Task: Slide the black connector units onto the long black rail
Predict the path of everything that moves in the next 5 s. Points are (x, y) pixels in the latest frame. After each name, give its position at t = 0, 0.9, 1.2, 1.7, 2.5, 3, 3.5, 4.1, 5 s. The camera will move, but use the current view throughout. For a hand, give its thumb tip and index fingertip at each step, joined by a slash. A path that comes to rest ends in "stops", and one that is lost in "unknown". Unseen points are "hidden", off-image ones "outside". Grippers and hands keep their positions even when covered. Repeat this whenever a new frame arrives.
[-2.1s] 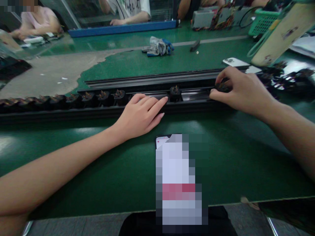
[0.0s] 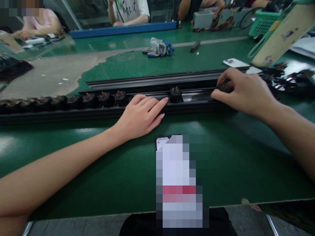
black connector unit with copper pins: (226, 88) (228, 87) (228, 87) (228, 87) (231, 86) (231, 86) (231, 86) stops
right hand: (214, 93)/(218, 85) (215, 92)/(220, 86) (215, 92)/(221, 87) (216, 91)/(221, 86) (217, 89)/(223, 85) (217, 89)/(224, 85) (218, 89)/(225, 85) (219, 88)/(226, 85) (219, 88)/(228, 86)

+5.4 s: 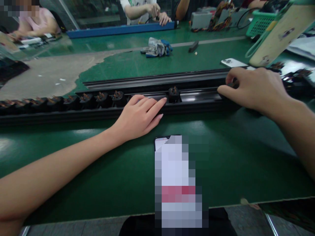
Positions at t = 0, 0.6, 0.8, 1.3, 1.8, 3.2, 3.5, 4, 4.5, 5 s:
black connector unit with copper pins: (233, 85) (234, 85) (234, 84) (236, 84) (237, 84) (239, 83) (242, 84) (243, 83) stops
right hand: (219, 87)/(227, 85) (220, 87)/(228, 84) (220, 87)/(228, 84) (221, 87)/(230, 85) (222, 86)/(230, 85) (224, 87)/(233, 86) (225, 91)/(235, 86) (228, 89)/(234, 85) (229, 88)/(237, 85) (230, 89)/(238, 85)

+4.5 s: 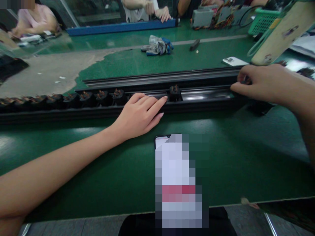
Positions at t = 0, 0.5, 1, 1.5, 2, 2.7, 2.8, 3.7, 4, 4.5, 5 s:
black connector unit with copper pins: (246, 82) (246, 81) (248, 81) (250, 80) (251, 81) (252, 81) (252, 81) (253, 80) stops
right hand: (230, 87)/(238, 84) (231, 88)/(239, 84) (232, 86)/(240, 84) (234, 85)/(242, 84) (233, 85)/(243, 84) (234, 86)/(244, 84) (234, 86)/(244, 84) (235, 86)/(246, 84) stops

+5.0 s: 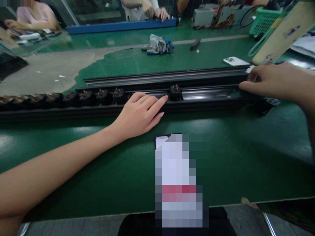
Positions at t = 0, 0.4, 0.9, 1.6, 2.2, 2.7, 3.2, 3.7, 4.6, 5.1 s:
right hand: (237, 86)/(249, 86) (238, 87)/(250, 85) (241, 84)/(253, 85) (241, 87)/(261, 88) (243, 79)/(259, 86) (206, 88)/(201, 75) (195, 99)/(183, 87) (189, 105)/(174, 86) (182, 109)/(168, 92) (183, 107)/(169, 94)

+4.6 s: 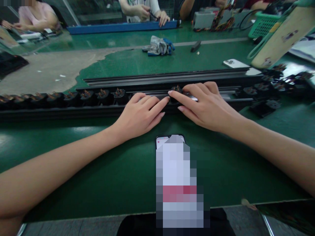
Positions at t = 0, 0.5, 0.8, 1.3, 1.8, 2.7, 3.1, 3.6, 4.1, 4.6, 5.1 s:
black connector unit with copper pins: (176, 94) (177, 93) (179, 94) (180, 94) (181, 95) stops
left hand: (161, 114)/(168, 100) (162, 115)/(169, 100) (161, 115)/(169, 100) (161, 114)/(168, 100) (161, 114)/(168, 100) (152, 105)/(157, 95) (150, 97)/(138, 89) (135, 93)/(131, 96) (134, 97)/(123, 96) (133, 98)/(123, 94) (135, 97)/(127, 94)
right hand: (183, 110)/(169, 93) (183, 108)/(169, 95) (185, 107)/(170, 94) (187, 102)/(172, 92) (188, 98)/(174, 92) stops

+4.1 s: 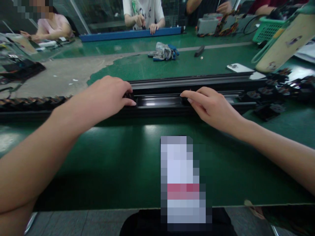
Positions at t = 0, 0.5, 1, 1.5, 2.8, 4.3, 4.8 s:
black connector unit with copper pins: (187, 99) (187, 99) (186, 99) (187, 98) (189, 98) (190, 99) (194, 99)
black connector unit with copper pins: (129, 98) (128, 99) (128, 99) (136, 100) stops
left hand: (140, 100)/(130, 99) (140, 100)/(130, 97) (142, 99)/(134, 97) (138, 100)/(143, 95) (137, 103)/(140, 94) (136, 102)/(142, 94) (137, 103)/(144, 95)
right hand: (191, 102)/(179, 96) (191, 102)/(179, 95) (192, 102)/(179, 95) (191, 102)/(179, 96) (190, 101)/(181, 97) (190, 101)/(182, 100) (191, 99)/(186, 99)

